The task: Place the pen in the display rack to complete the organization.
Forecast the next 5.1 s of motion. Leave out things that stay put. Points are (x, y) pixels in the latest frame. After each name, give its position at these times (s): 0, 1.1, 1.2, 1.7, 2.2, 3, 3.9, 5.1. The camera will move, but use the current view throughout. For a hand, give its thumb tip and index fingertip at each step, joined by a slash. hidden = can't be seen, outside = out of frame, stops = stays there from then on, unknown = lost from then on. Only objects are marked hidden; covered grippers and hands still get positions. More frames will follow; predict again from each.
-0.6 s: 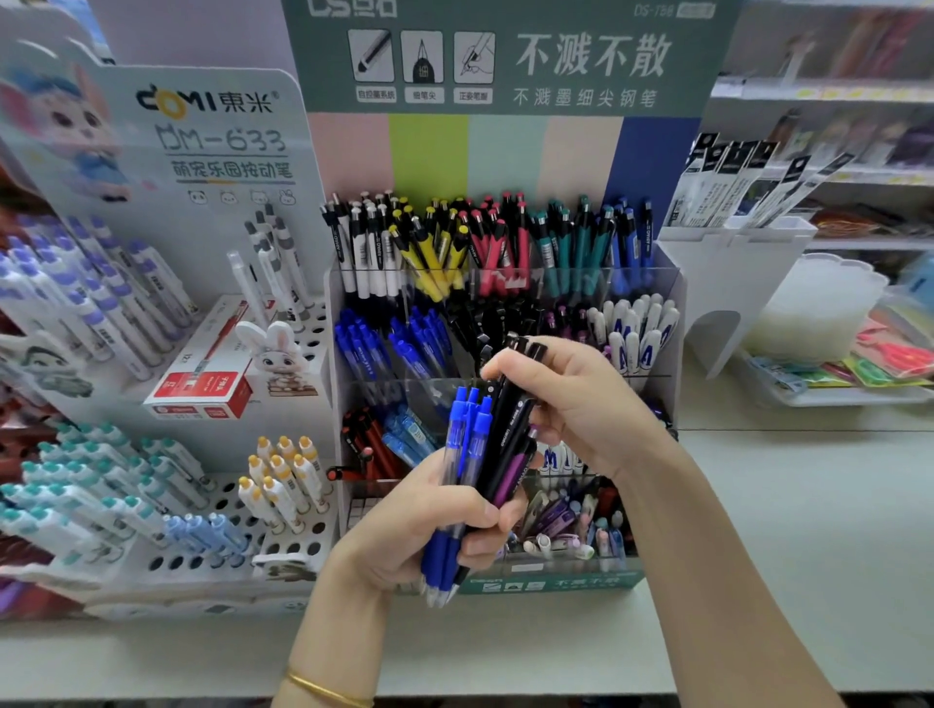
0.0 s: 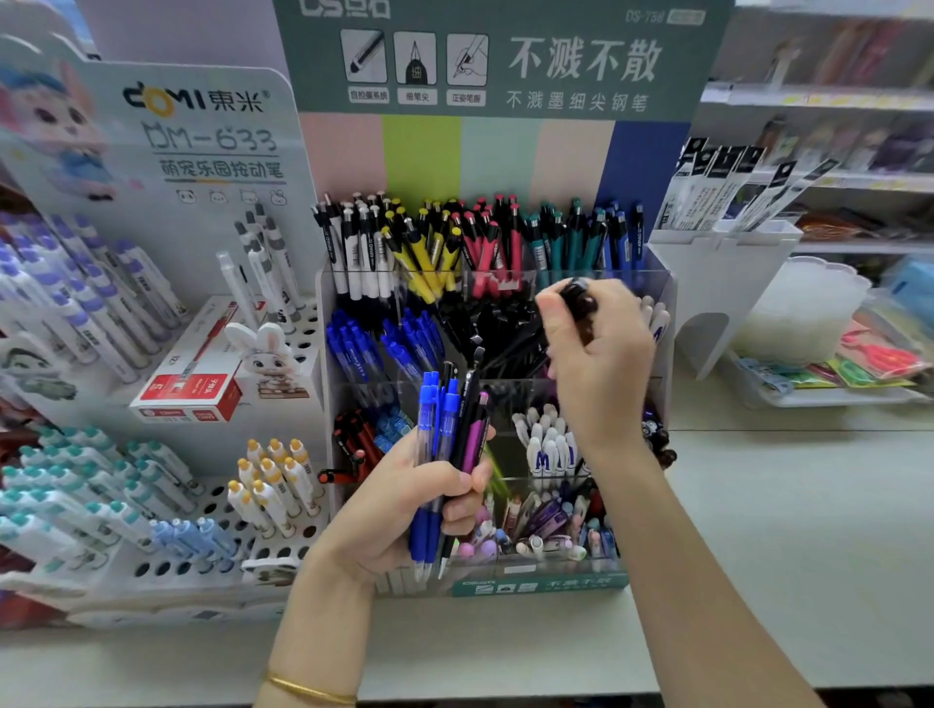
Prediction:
bunch of blue pens: (433, 470) (410, 449) (415, 451) (438, 447) (442, 456) (432, 443) (467, 440) (484, 428)
black pen: (461, 435) (440, 418) (448, 420) (471, 427) (477, 423) (544, 326) hidden hidden
purple pen: (473, 445) (454, 432) (461, 435) (485, 439) (492, 450) (469, 424) (509, 431) hidden
left hand: (479, 483)/(485, 462) (457, 469)/(490, 417) (459, 474)/(499, 422) (483, 474)/(501, 454) (487, 480)/(508, 468) (474, 455)/(501, 410) (513, 447)/(537, 442) (531, 434)/(551, 416)
right hand: (548, 288)/(543, 297) (467, 330)/(494, 288) (483, 323)/(506, 277) (468, 353)/(456, 375) (476, 369)/(475, 372) (515, 326)/(526, 317) (512, 372)/(505, 369) (565, 344)/(584, 311)

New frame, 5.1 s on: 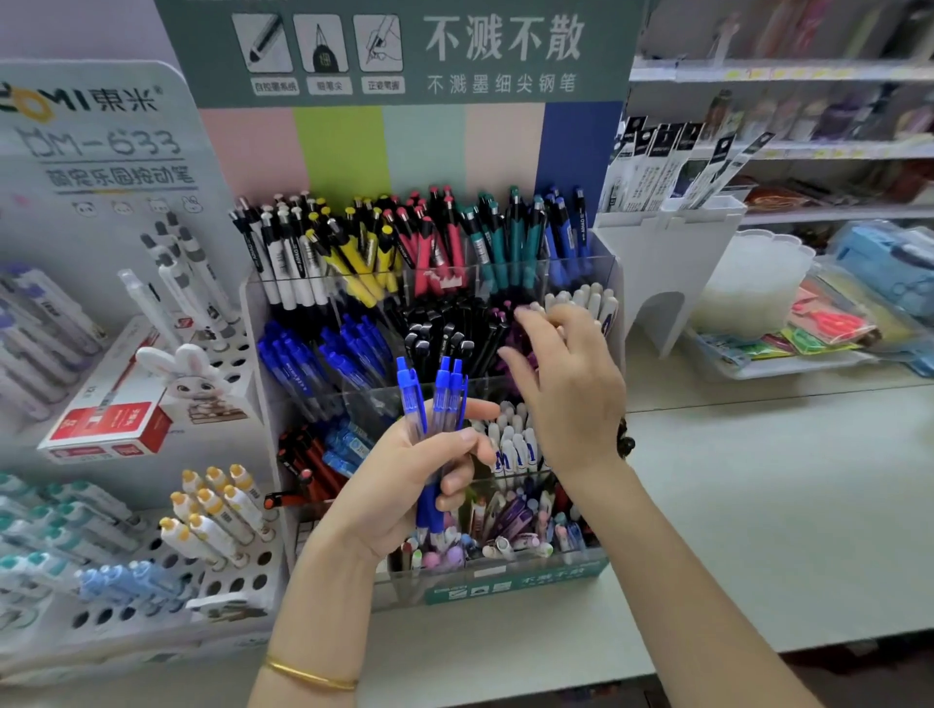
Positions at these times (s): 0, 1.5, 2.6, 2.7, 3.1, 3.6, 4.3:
bunch of blue pens: (433, 435) (428, 443) (435, 445) (435, 447) (397, 446) (354, 332) (332, 355)
left hand: (483, 437)/(502, 417) (476, 444)/(501, 418) (480, 449)/(499, 443) (484, 457)/(501, 454) (454, 477)/(449, 478) (346, 419)/(342, 387) (306, 433)/(308, 394)
right hand: (513, 340)/(530, 305) (520, 374)/(535, 363) (472, 362)/(461, 365) (443, 391)/(435, 403) (367, 423)/(386, 421) (317, 308)/(349, 301) (315, 369)/(364, 307)

